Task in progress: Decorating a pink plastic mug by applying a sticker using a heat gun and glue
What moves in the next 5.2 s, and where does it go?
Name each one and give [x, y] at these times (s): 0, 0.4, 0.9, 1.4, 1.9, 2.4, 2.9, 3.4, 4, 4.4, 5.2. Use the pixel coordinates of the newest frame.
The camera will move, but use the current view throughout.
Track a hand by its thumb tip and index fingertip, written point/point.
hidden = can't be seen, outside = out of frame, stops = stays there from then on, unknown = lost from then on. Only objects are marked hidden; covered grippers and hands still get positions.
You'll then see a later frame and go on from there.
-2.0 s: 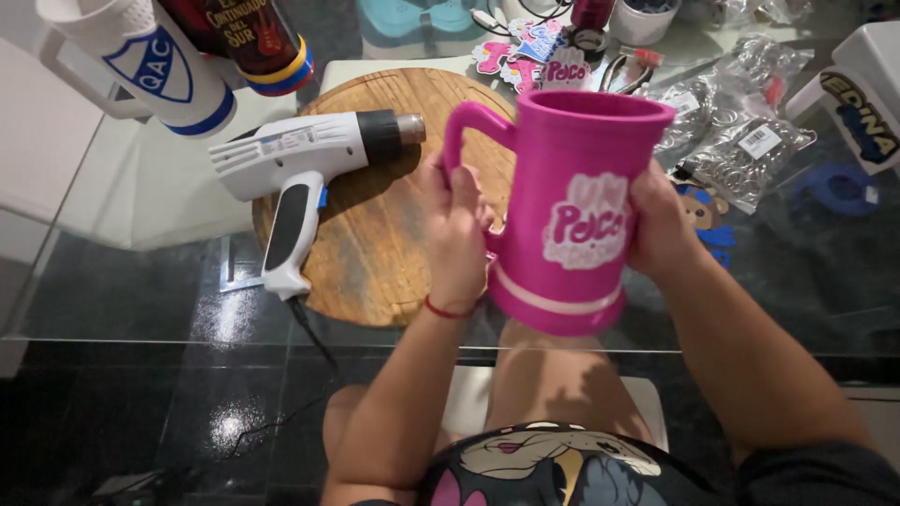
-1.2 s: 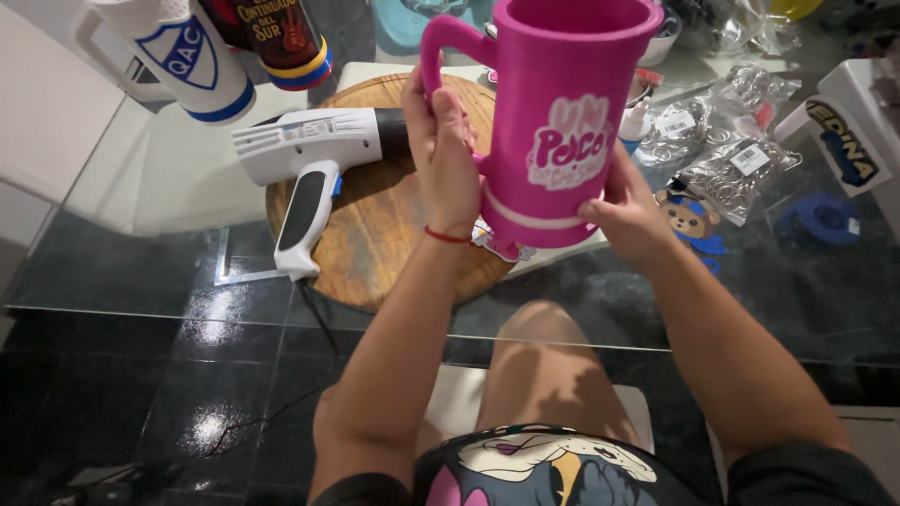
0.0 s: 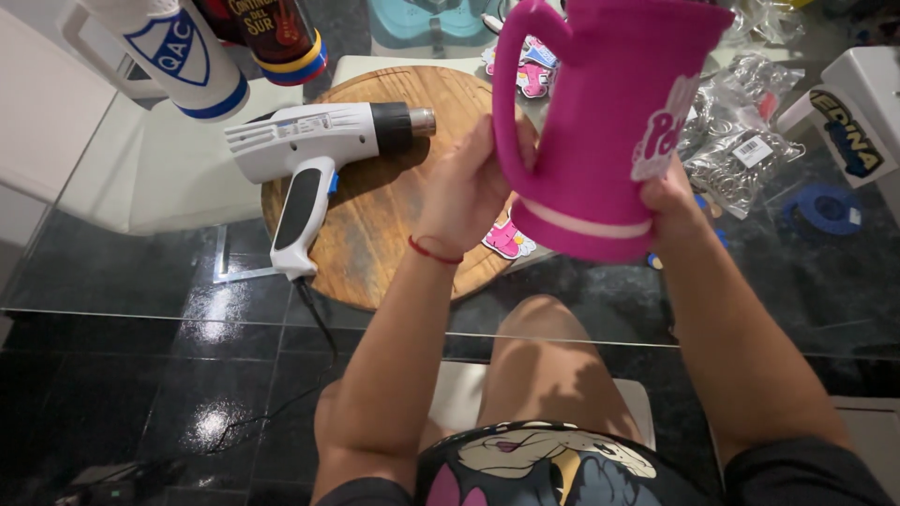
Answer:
large pink plastic mug: [616, 126] [618, 123] [625, 132] [618, 121] [626, 114] [620, 109] [640, 103] [644, 102] [705, 85] [656, 101] [687, 88]
left hand: [482, 118]/[524, 127] [504, 142]/[520, 89] [490, 145]/[515, 141] [510, 83]/[493, 110] [529, 120]/[501, 26] [529, 123]/[528, 105] [575, 78]/[564, 135] [579, 72]/[518, 54] [522, 159]/[580, 123] [581, 42]/[547, 23] [541, 175]/[552, 177]
right hand: [619, 182]/[600, 115] [659, 186]/[594, 108] [614, 197]/[606, 136] [587, 196]/[661, 91] [579, 185]/[686, 89] [574, 186]/[691, 82] [606, 160]/[744, 77] [605, 164]/[727, 73] [679, 132]/[806, 73] [636, 173]/[721, 71] [649, 145]/[772, 63]

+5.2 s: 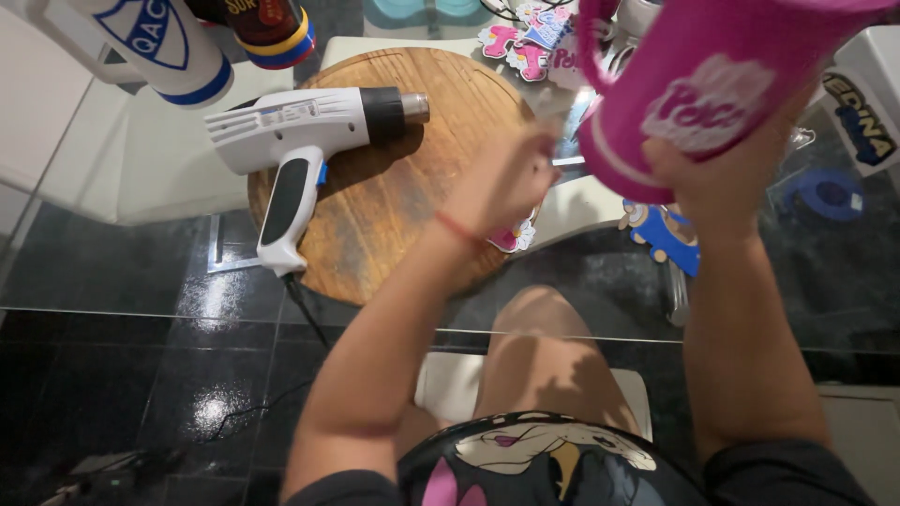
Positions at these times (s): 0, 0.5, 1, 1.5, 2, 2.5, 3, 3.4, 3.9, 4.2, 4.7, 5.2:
large pink plastic mug: [710, 77] [728, 77] [682, 17] outside outside [435, 14] stops
pink dinosaur sticker with black back: [515, 236] [497, 218] [503, 220] [493, 220] [477, 205] [486, 215] [407, 209] [404, 218] stops
white heat gun: [304, 126] [304, 126] [304, 126] [304, 126] [304, 126] [305, 130] [159, 129] [224, 147] [310, 128] [287, 115] [354, 88] [311, 117]
left hand: [543, 167]/[555, 169] [518, 260]/[525, 264] [529, 260]/[527, 249] [508, 279]/[519, 228] [503, 250]/[485, 190] [333, 187]/[296, 198] [268, 190]/[241, 197] [278, 250]/[274, 200] [345, 223]/[330, 181] [319, 212]/[288, 158] [379, 172]/[348, 135] [335, 214]/[323, 158]
right hand: [658, 135]/[798, 46] [674, 130]/[816, 45] [665, 61]/outside outside outside [493, 250]/[495, 224] [447, 314]/[417, 216] [497, 174]/[495, 130] [500, 164]/[486, 143] [516, 144]/[503, 128] [524, 135]/[514, 121] [525, 135]/[514, 121]

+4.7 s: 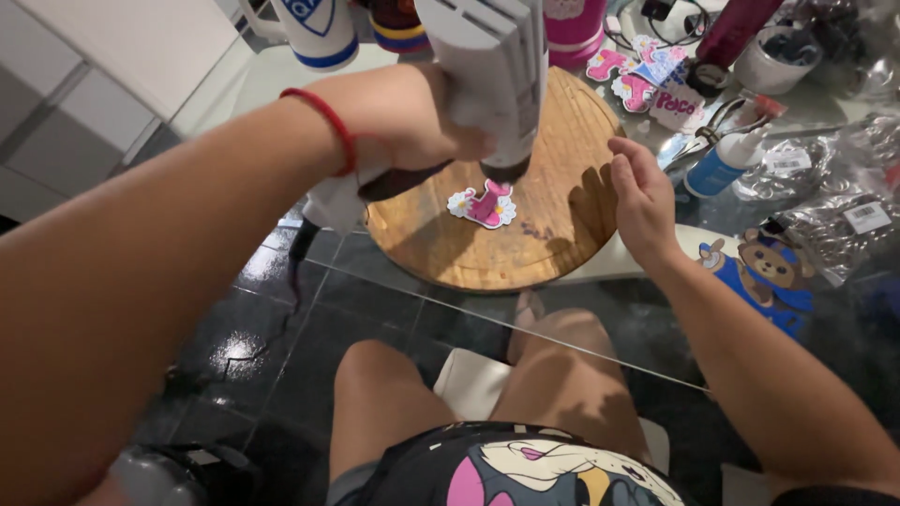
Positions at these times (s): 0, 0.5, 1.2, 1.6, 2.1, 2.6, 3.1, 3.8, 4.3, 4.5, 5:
pink dinosaur sticker with black back: [485, 205] [485, 205] [485, 205] [485, 205] [485, 205] [502, 254] [494, 199] stops
white heat gun: [485, 77] [445, 93] [472, 91] [421, 96] [398, 83] [319, 56] [382, 76] [460, 75] [481, 93] [466, 97] [458, 96]
left hand: [491, 153]/[467, 117] [446, 179]/[442, 131] [467, 173]/[458, 132] [410, 202]/[415, 153] [385, 189]/[372, 151] [332, 163]/[321, 92] [388, 175]/[379, 125] [452, 164]/[447, 126] [469, 182]/[468, 133] [447, 190]/[444, 142] [442, 187]/[440, 131]
right hand: [618, 157]/[611, 143] [620, 158]/[611, 143] [624, 157]/[616, 142] [617, 159]/[610, 146] [512, 238]/[505, 201] [520, 292]/[495, 267] [561, 172]/[570, 158] [614, 154]/[619, 164] [621, 147]/[626, 158] stops

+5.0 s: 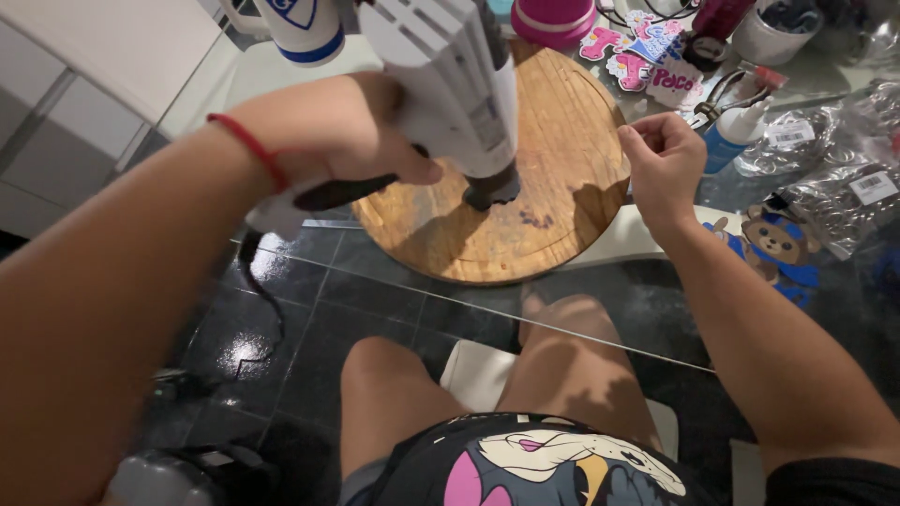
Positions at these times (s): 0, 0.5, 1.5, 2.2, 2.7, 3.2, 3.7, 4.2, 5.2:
pink dinosaur sticker with black back: [489, 195] [489, 195] [489, 195] [489, 195] [489, 195] [489, 195] [489, 195] [489, 195] [548, 242]
white heat gun: [447, 84] [427, 56] [465, 69] [458, 83] [460, 68] [453, 80] [385, 75] [394, 92] [394, 86]
left hand: [435, 181]/[431, 122] [421, 146]/[401, 97] [448, 165]/[446, 106] [460, 147]/[446, 113] [453, 132]/[461, 97] [429, 157]/[448, 123] [381, 81]/[382, 113] [389, 105]/[362, 135] [533, 275]/[536, 273]
right hand: [624, 126]/[630, 137] [622, 126]/[628, 137] [623, 126]/[629, 137] [622, 125]/[631, 134] [626, 123]/[633, 133] [629, 122]/[635, 133] [631, 125]/[636, 124] [622, 132]/[628, 130] [590, 153]/[603, 169]

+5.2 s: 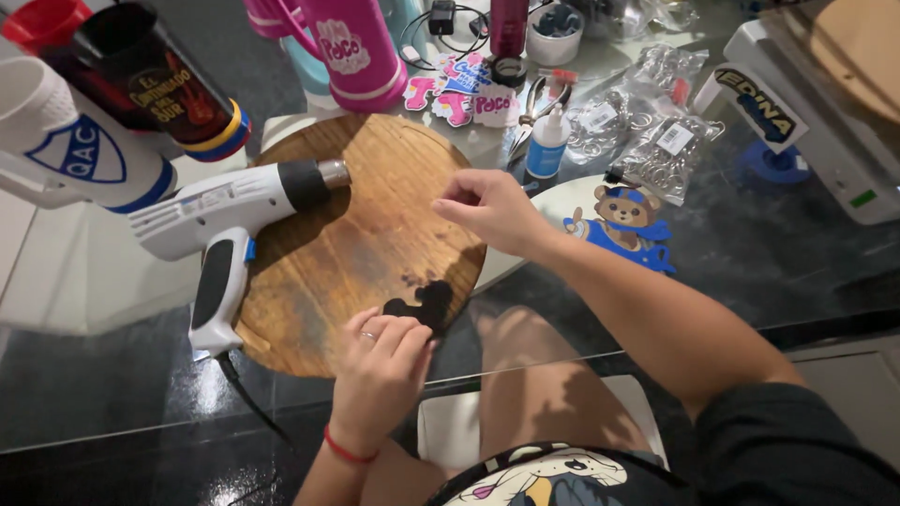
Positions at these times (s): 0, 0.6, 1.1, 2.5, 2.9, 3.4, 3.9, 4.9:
pink dinosaur sticker with black back: [422, 308] [424, 253] [406, 249] [406, 263] [390, 270] stops
white glue bottle with blue label: [547, 145] [547, 145] [547, 145] [547, 145] [547, 123] [442, 193] [414, 223] [423, 201]
left hand: [428, 339]/[429, 337] [450, 278]/[400, 231] [403, 244]/[397, 226] [382, 253]/[379, 243] [375, 282]/[371, 271] [395, 298]/[392, 283] [373, 291]/[377, 276] [370, 291]/[373, 274]
right hand: [434, 205]/[451, 215] [431, 231]/[425, 216] [417, 248]/[412, 217] [539, 71]/[622, 34] [531, 146]/[542, 119] [434, 205]/[439, 169] [407, 233]/[419, 205] [414, 209]/[431, 181]

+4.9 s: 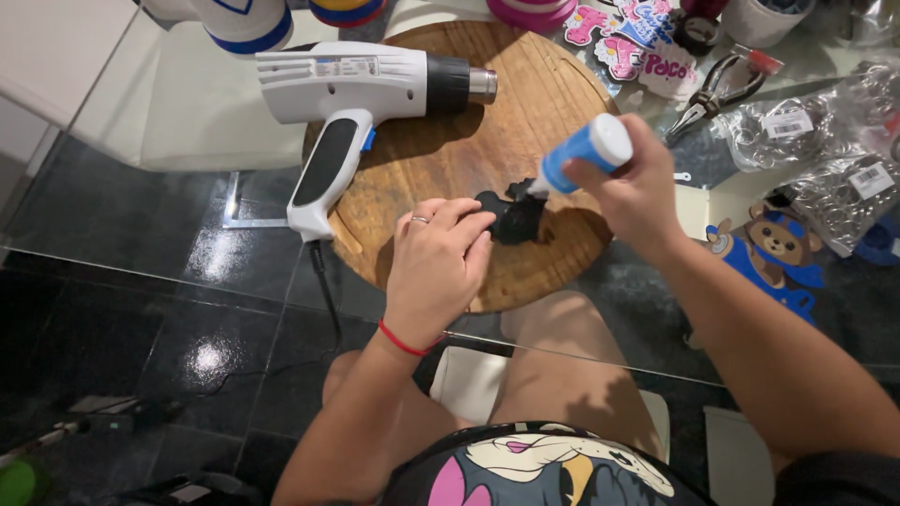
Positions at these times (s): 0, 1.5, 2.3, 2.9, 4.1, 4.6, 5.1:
large pink plastic mug: [532, 10] [532, 10] [532, 10] [532, 10] hidden [597, 32] [504, 161]
white glue bottle with blue label: [582, 156] [542, 187] [564, 180] [628, 147] [745, 154] stops
left hand: [486, 234]/[493, 217] [466, 239]/[471, 206] [465, 236]/[470, 205] [457, 224]/[463, 199] unknown
right hand: [564, 161]/[596, 136] [525, 203]/[564, 165] [538, 194]/[577, 162] [647, 136]/[635, 120] [778, 169]/[770, 101] [693, 170]/[701, 45] [630, 227]/[592, 100]

